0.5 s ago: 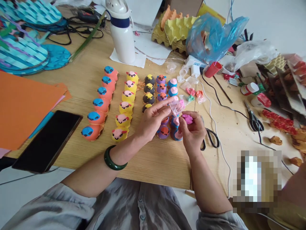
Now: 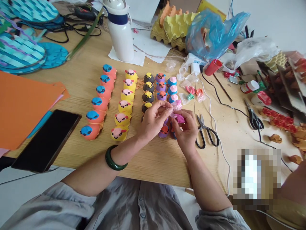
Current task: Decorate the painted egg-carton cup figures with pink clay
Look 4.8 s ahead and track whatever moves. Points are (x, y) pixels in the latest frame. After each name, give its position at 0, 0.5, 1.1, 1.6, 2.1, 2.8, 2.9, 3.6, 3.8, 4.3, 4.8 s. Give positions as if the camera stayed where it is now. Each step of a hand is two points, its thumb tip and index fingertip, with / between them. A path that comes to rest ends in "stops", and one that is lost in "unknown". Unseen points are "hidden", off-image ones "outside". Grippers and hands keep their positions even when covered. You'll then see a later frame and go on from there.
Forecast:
pink clay lump: (179, 119) (181, 127) (186, 118) (189, 118) (192, 116) (191, 113) (190, 116) (191, 122) (190, 123) (189, 116) (184, 114)
small clear plastic wrapper: (175, 106) (177, 109) (175, 105) (179, 115) (180, 116) (181, 110) (180, 112) (184, 116) (182, 117) (180, 112) (171, 118)
left hand: (175, 109)/(171, 109) (177, 116)/(173, 112) (172, 114)/(169, 106) (177, 116)/(174, 119) (175, 114)/(176, 119) (177, 111)/(175, 110) (177, 111)/(175, 109) (180, 117)/(178, 115) (178, 115)/(176, 116) (176, 111)/(172, 114) (173, 110)/(169, 113)
right hand: (172, 119)/(174, 113) (175, 121)/(173, 122) (175, 117)/(180, 115) (182, 115)/(185, 115) (186, 112)/(187, 116) (186, 112)/(188, 108) (179, 115)/(185, 109) (181, 115)/(185, 115) (180, 115)/(183, 115) (181, 115)/(180, 111) (188, 112)/(182, 109)

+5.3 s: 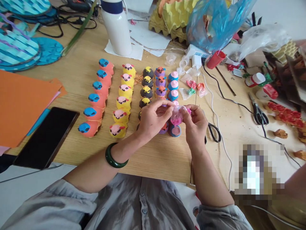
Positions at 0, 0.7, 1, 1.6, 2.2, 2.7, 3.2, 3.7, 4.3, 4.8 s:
pink clay lump: (188, 112) hidden hidden (192, 105) (203, 104) (185, 108) (188, 107) (188, 108) (182, 108) (191, 107)
small clear plastic wrapper: (177, 116) (179, 118) (179, 119) (177, 115) (178, 117) (174, 107) (176, 108) (174, 109) (175, 109) (181, 112)
left hand: (175, 107)/(175, 107) (174, 109)/(174, 111) (180, 112)/(179, 115) (174, 105)/(174, 107) (177, 106)/(175, 108) (176, 103)/(171, 100) (173, 100)/(175, 105) (168, 102)/(169, 108) (172, 104)/(170, 113) (177, 108)/(173, 119)
right hand: (182, 107)/(183, 110) (183, 110)/(183, 112) (180, 111)/(179, 114) (190, 107)/(193, 99) (201, 104)/(200, 100) (179, 110)/(185, 105) (182, 109)/(187, 106) (181, 113)/(186, 106) (187, 112)/(183, 105) (196, 107)/(192, 103)

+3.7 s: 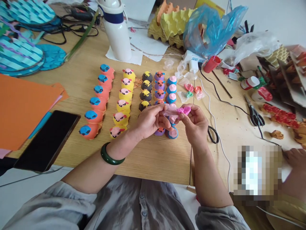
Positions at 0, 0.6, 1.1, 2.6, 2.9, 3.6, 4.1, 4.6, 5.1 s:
pink clay lump: (185, 111) (179, 110) (188, 109) (179, 107) (196, 106) (190, 110) (187, 110) (188, 112) (190, 114)
small clear plastic wrapper: (172, 111) (173, 111) (178, 114) (173, 110) (180, 109) (174, 110) (172, 108) (172, 112) (173, 111)
left hand: (166, 104)/(167, 111) (170, 106)/(168, 115) (174, 110)/(171, 121) (170, 103)/(177, 104) (172, 106)/(182, 106) (179, 109)/(175, 109) (180, 110)/(171, 109) (175, 115)/(168, 116) (176, 115)/(171, 112)
right hand: (178, 115)/(183, 109) (184, 114)/(180, 107) (192, 109)/(188, 105) (180, 114)/(181, 106) (200, 108)/(196, 103) (186, 111)/(186, 108) (184, 110)/(183, 109) (183, 110)/(185, 110) (185, 111)/(185, 111)

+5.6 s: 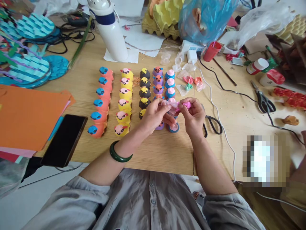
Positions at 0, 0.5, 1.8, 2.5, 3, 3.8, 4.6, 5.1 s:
pink clay lump: (187, 105) (187, 103) (197, 95) (197, 96) (194, 98) (195, 100) (171, 106) (191, 97)
small clear plastic wrapper: (172, 107) (170, 105) (165, 99) (170, 101) (168, 101) (167, 101) (166, 104) (170, 101)
left hand: (174, 104)/(165, 106) (180, 109)/(167, 105) (170, 99)/(165, 104) (172, 103)/(167, 106) (168, 103)/(161, 106) (168, 100)/(171, 100) (172, 107)/(169, 113) (165, 97)/(170, 101)
right hand: (179, 104)/(182, 103) (181, 104)/(183, 103) (195, 102)/(194, 91) (196, 105)/(198, 91) (205, 101)/(193, 95) (193, 102)/(197, 94) (172, 111)/(170, 99) (195, 98)/(193, 89)

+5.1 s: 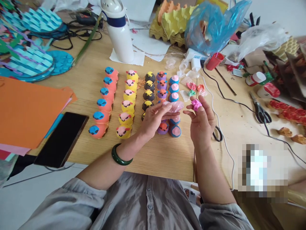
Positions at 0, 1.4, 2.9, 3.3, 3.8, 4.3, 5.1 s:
pink clay lump: (197, 104) (189, 108) (202, 105) (199, 108) (186, 106) (195, 109) (196, 112)
small clear plastic wrapper: (175, 107) (176, 105) (177, 108) (173, 108) (177, 111) (172, 115) (172, 107)
left hand: (172, 103)/(176, 107) (170, 101)/(172, 106) (166, 109)/(174, 107) (166, 108)/(175, 105) (170, 109)/(178, 112) (170, 108)/(172, 118) (167, 105)/(176, 107)
right hand: (200, 106)/(199, 96) (194, 111)/(188, 101) (203, 107)/(200, 97) (200, 112)/(198, 99) (189, 113)/(188, 98) (199, 112)/(195, 100) (197, 117)/(200, 99)

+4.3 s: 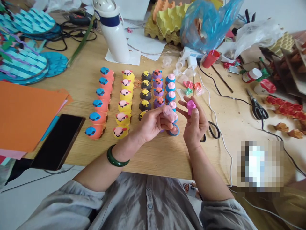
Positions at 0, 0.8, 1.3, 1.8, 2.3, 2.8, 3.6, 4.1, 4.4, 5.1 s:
pink clay lump: (191, 107) (191, 109) (196, 106) (198, 106) (201, 103) (190, 110) (193, 102) (173, 105) (196, 101) (188, 108)
small clear plastic wrapper: (169, 113) (169, 105) (171, 106) (172, 108) (176, 112) (176, 109) (173, 108) (168, 107) (176, 107) (166, 90)
left hand: (166, 107)/(168, 116) (164, 104)/(173, 105) (165, 105)/(175, 104) (167, 105)/(176, 107) (179, 121)/(182, 118) (175, 120)/(182, 115) (170, 106)/(174, 107) (175, 112)/(180, 108) (172, 108)/(177, 103) (167, 80)/(165, 88)
right hand: (195, 109)/(191, 97) (193, 115)/(195, 97) (196, 111)/(199, 95) (195, 111)/(200, 92) (204, 103)/(200, 96) (193, 103)/(185, 106) (194, 103)/(192, 98) (177, 111)/(174, 102) (200, 103)/(196, 97) (189, 103)/(184, 105)

